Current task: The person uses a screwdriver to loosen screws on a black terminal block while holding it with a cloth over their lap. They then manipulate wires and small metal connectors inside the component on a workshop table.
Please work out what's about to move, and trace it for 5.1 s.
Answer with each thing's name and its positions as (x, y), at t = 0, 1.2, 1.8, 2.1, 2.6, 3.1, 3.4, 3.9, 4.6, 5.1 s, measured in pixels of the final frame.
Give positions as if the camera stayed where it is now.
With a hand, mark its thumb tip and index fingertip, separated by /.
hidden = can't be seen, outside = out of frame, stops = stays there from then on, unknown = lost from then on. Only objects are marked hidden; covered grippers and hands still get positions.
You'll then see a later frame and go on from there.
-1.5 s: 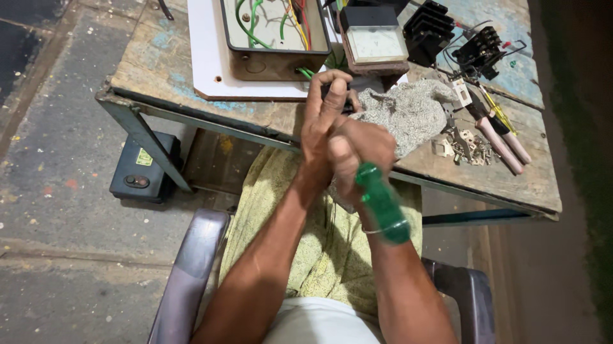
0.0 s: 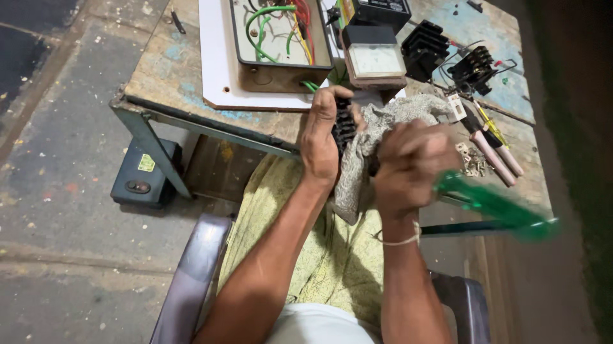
green-handled screwdriver: (446, 183) (447, 137) (369, 128) (467, 109) (463, 123) (445, 130) (457, 136) (437, 134) (450, 137) (461, 133)
black terminal block: (344, 124) (339, 124) (336, 117) (337, 113) (340, 118) (342, 112) (346, 114) (344, 115) (340, 114) (337, 113)
grey speckled cloth: (378, 129) (382, 174) (364, 164) (372, 152) (359, 148) (353, 150) (353, 148) (354, 153) stops
left hand: (322, 95)/(349, 96) (312, 93)/(343, 91) (343, 138)/(347, 85) (344, 134)/(349, 85) (333, 108)/(350, 95) (323, 93)/(355, 99) (328, 94)/(359, 101) (328, 91)/(359, 97) (350, 130)/(357, 99) (343, 132)/(355, 95)
right hand: (427, 149)/(405, 154) (416, 133)/(422, 138) (360, 131)/(373, 117) (445, 107)/(436, 135) (460, 108)/(420, 129) (461, 107)/(425, 130) (456, 114)/(419, 130) (458, 113)/(431, 130) (445, 115)/(410, 134) (470, 112)/(430, 128)

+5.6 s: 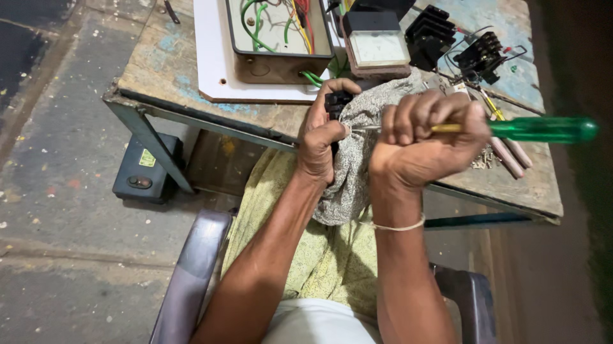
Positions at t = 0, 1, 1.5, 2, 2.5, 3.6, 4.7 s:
green-handled screwdriver: (474, 128) (388, 158) (441, 127) (345, 170) (441, 128) (439, 126) (471, 122)
black terminal block: (336, 108) (343, 121) (343, 110) (350, 101) (341, 115) (339, 125) (334, 108)
grey speckled cloth: (356, 151) (398, 111) (350, 151) (399, 122) (350, 152) (368, 161) (356, 154)
left hand: (343, 133)/(354, 91) (330, 95)/(355, 97) (327, 87)/(356, 96) (323, 135)/(351, 100) (322, 92)/(353, 99) (318, 91)/(347, 95) (345, 128)/(353, 92)
right hand: (487, 106)/(442, 126) (374, 136)/(366, 142) (457, 103)/(425, 124) (320, 148)/(327, 157) (457, 107)/(425, 128) (398, 122)/(403, 112) (466, 84)/(426, 115)

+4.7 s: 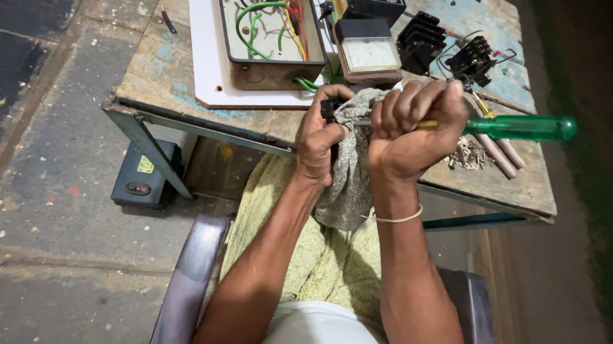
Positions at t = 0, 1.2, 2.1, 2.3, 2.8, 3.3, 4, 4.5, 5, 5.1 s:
green-handled screwdriver: (462, 125) (440, 131) (451, 131) (469, 130) (438, 139) (433, 138) (443, 135) (367, 168) (441, 135) (435, 137)
black terminal block: (330, 113) (339, 122) (335, 114) (336, 116) (336, 116) (335, 124) (344, 122) (351, 110) (342, 127) (340, 126)
grey speckled cloth: (352, 158) (348, 162) (352, 161) (355, 163) (344, 169) (341, 167) (345, 170) (389, 119) (350, 165) (348, 168)
left hand: (341, 132)/(349, 97) (325, 98)/(353, 105) (344, 134)/(352, 100) (345, 136)/(352, 102) (343, 135)/(352, 102) (323, 98)/(350, 103) (330, 101)/(356, 111) (339, 111)/(356, 109) (328, 100)/(353, 110) (326, 101)/(350, 110)
right hand: (456, 89)/(418, 118) (454, 98)/(417, 119) (479, 102)/(430, 125) (495, 101)/(438, 126) (458, 108)/(410, 130) (450, 106)/(407, 128) (454, 108)/(410, 128) (364, 129)/(352, 140) (450, 103)/(417, 126) (442, 104)/(417, 127)

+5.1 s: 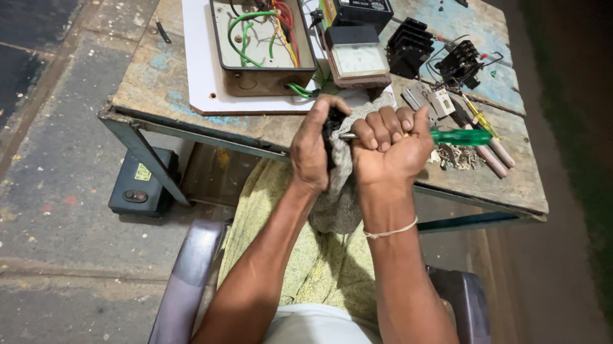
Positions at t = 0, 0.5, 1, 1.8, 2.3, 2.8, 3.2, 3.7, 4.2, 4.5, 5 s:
green-handled screwdriver: (426, 137) (476, 127) (384, 142) (344, 145) (507, 29) (461, 56) (434, 72) (392, 101) (395, 105) stops
black terminal block: (331, 129) (328, 133) (328, 137) (323, 135) (319, 134) (308, 121) (326, 122) (329, 117) (320, 116) (326, 121) (335, 123)
grey speckled cloth: (341, 170) (359, 162) (349, 181) (343, 165) (404, 125) (413, 104) (419, 89) stops
small brass connector: hidden hidden hidden hidden hidden (345, 135) (345, 135) (345, 135) (348, 132) (358, 138) (407, 139)
left hand: (317, 104)/(341, 112) (313, 102)/(339, 108) (308, 103)/(335, 109) (336, 106)/(348, 107) (302, 102)/(322, 100) (297, 99)/(307, 87) (323, 106)/(326, 89) (332, 119)/(331, 87) (306, 134)/(314, 92) (310, 136)/(317, 99) (403, 142)/(409, 140)
right hand: (432, 105)/(408, 127) (468, 102)/(423, 130) (367, 146)/(363, 136) (354, 130)/(345, 124) (488, 34)/(484, 56) unknown

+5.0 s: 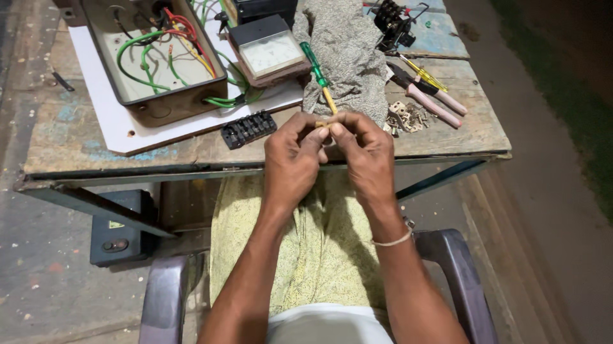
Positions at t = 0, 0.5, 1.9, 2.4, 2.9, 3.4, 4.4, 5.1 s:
small brass connector: (324, 124) (340, 117) (334, 104) (335, 105) (335, 106) (338, 106) (338, 110) (330, 98)
left hand: (322, 129)/(329, 124) (333, 117)/(342, 114) (335, 109)/(339, 106) (331, 114)/(338, 98) (338, 112)/(340, 105) (335, 106)/(339, 106) (329, 108)/(334, 108) (327, 106)/(328, 106)
right hand: (338, 124)/(333, 120) (376, 123)/(381, 127) (347, 97)/(351, 98) (340, 104)/(345, 88) (352, 106)/(354, 97) (350, 103)/(354, 96) (353, 85)/(357, 86) (357, 92)/(355, 92)

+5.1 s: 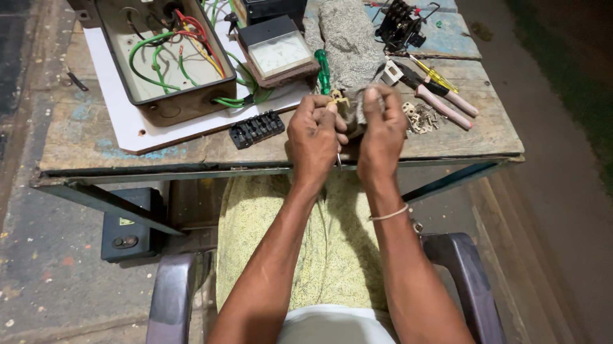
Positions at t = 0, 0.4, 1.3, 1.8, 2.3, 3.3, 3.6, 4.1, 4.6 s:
left hand: (335, 107)/(336, 107) (338, 110)/(338, 108) (346, 112)/(343, 121) (335, 99)/(335, 104) (335, 98)/(343, 111) (331, 104)/(332, 107) stops
right hand: (366, 93)/(364, 92) (352, 89)/(354, 88) (355, 104)/(349, 100) (352, 102)/(358, 100) (350, 119)/(347, 104) (343, 114)/(341, 105) (342, 111)/(339, 109) (342, 108)/(343, 102) (369, 94)/(374, 89)

